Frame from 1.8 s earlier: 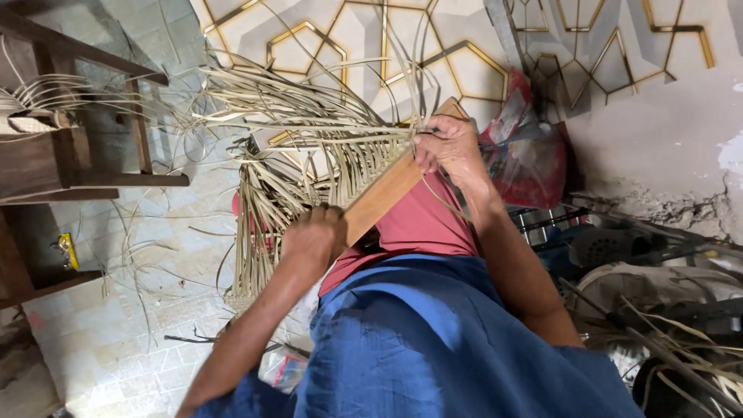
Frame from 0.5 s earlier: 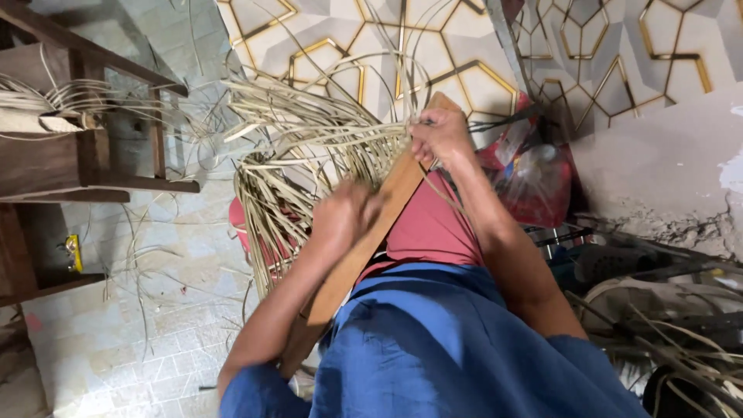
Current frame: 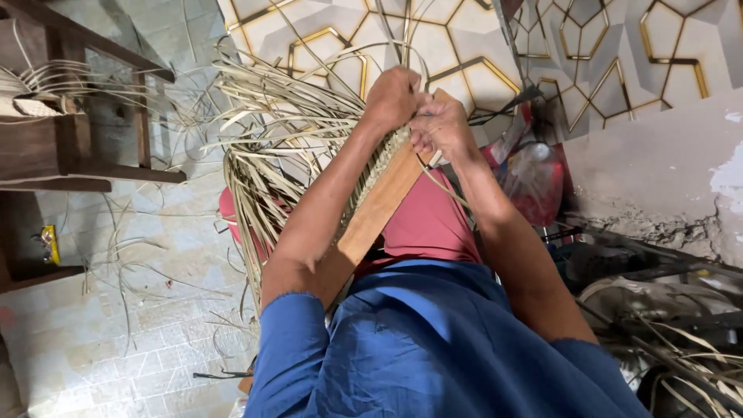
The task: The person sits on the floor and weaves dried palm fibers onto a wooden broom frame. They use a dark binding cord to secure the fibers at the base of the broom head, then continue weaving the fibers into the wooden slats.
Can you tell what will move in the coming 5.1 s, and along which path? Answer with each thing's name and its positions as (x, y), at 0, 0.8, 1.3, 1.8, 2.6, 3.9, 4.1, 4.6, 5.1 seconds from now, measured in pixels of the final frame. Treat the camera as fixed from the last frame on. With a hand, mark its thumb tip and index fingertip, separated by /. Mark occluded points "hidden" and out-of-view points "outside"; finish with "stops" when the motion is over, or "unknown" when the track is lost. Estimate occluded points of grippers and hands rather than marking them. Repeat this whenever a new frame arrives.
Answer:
wooden slat frame tied with dark cord: (361, 230) (366, 225) (375, 232) (382, 235) (373, 233) (350, 235) (352, 236) stops
partly woven dried palm fibers: (304, 157) (314, 172) (319, 170) (327, 165) (312, 160) (291, 156) (294, 155) stops
left hand: (436, 94)/(411, 102) (382, 241)/(363, 213) (388, 238)/(379, 226) (415, 204)/(410, 190) (411, 108)/(407, 109) (400, 107)/(390, 116) (399, 111)/(391, 115) (398, 100)/(399, 98) (393, 102)/(397, 112)
right hand: (407, 120)/(407, 116) (415, 121)/(424, 108) (439, 109)/(453, 97) (448, 118)/(460, 97) (405, 129)/(416, 114) (403, 115)/(403, 121) (404, 115)/(401, 114) (407, 114)/(405, 114) (404, 110)/(411, 123)

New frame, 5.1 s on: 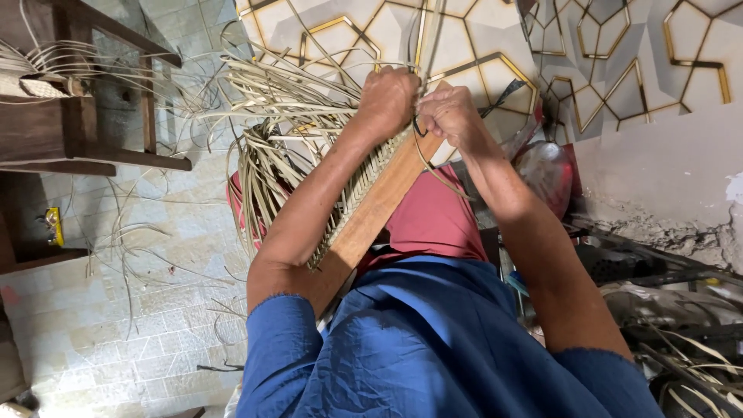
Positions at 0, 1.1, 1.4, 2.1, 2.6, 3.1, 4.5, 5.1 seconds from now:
partly woven dried palm fibers: (308, 145) (303, 150) (323, 150) (306, 147) stops
left hand: (406, 97)/(410, 107) (320, 75)/(330, 72) (212, 72)/(220, 68) (416, 102)/(390, 114) (409, 109)/(404, 113) (382, 114)/(397, 117) (400, 103)/(396, 116) (402, 106)/(391, 111)
right hand: (417, 105)/(424, 119) (414, 102)/(421, 114) (411, 101)/(414, 109) (412, 102)/(413, 113) (429, 104)/(424, 103) (422, 141)/(426, 134) outside (416, 102)/(417, 104)

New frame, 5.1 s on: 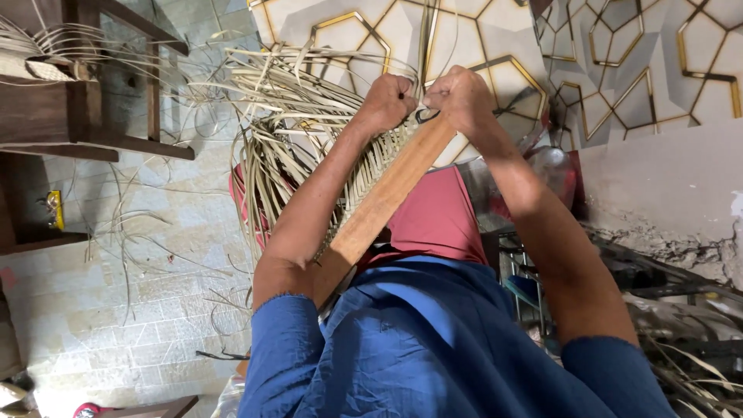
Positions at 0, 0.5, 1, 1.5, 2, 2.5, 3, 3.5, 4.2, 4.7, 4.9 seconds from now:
left hand: (412, 103)/(401, 107) (411, 101)/(402, 110) (417, 102)/(408, 110) (415, 109)/(403, 112) (405, 103)/(412, 113) (410, 104)/(416, 110) (400, 107)/(400, 113) (392, 107)/(410, 115) (407, 108)/(404, 119) (420, 105)/(409, 109) (419, 106)/(413, 106)
right hand: (426, 99)/(427, 101) (420, 99)/(423, 95) (422, 120)/(425, 99) (440, 116)/(424, 124) (444, 106)/(426, 90) (439, 98)/(427, 103) (432, 102)/(417, 90) (417, 92)/(438, 98) (415, 100)/(436, 102) (422, 99)/(421, 98) (420, 102)/(420, 96)

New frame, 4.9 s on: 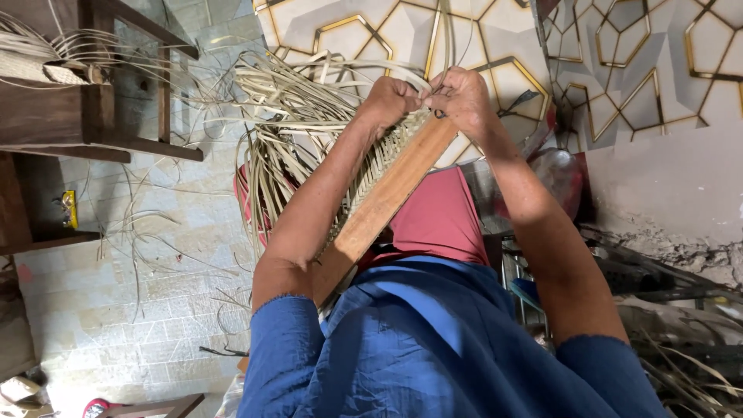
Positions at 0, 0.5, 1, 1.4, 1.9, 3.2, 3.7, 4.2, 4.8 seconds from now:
left hand: (422, 105)/(415, 106) (424, 105)/(415, 97) (413, 98)/(414, 80) (421, 102)/(422, 89) (417, 101)/(416, 104) (411, 100)/(407, 109) (410, 100)/(412, 106) (419, 96)/(419, 102) (419, 91)/(404, 108)
right hand: (422, 102)/(423, 96) (424, 109)/(431, 93) (421, 92)/(428, 93) (422, 89)/(421, 83) (421, 93)/(426, 82) outside (455, 74)/(528, 12) (433, 98)/(430, 107) (438, 92)/(436, 90)

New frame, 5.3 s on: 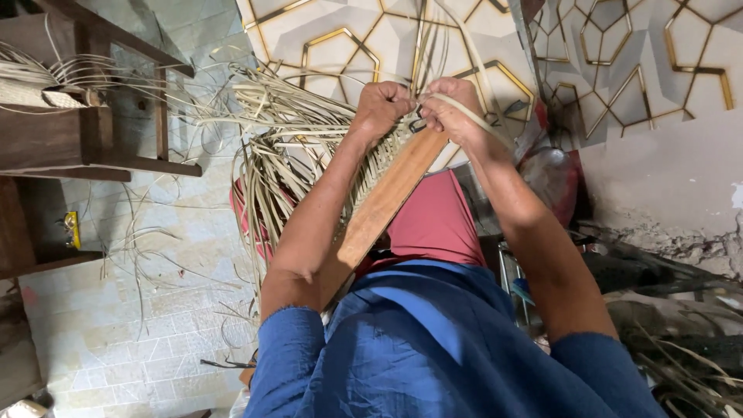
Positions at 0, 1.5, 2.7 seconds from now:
left hand: (416, 104)/(411, 105) (421, 94)/(393, 107) (407, 81)/(405, 91)
right hand: (419, 96)/(427, 92) (430, 99)/(447, 71) (409, 103)/(424, 93)

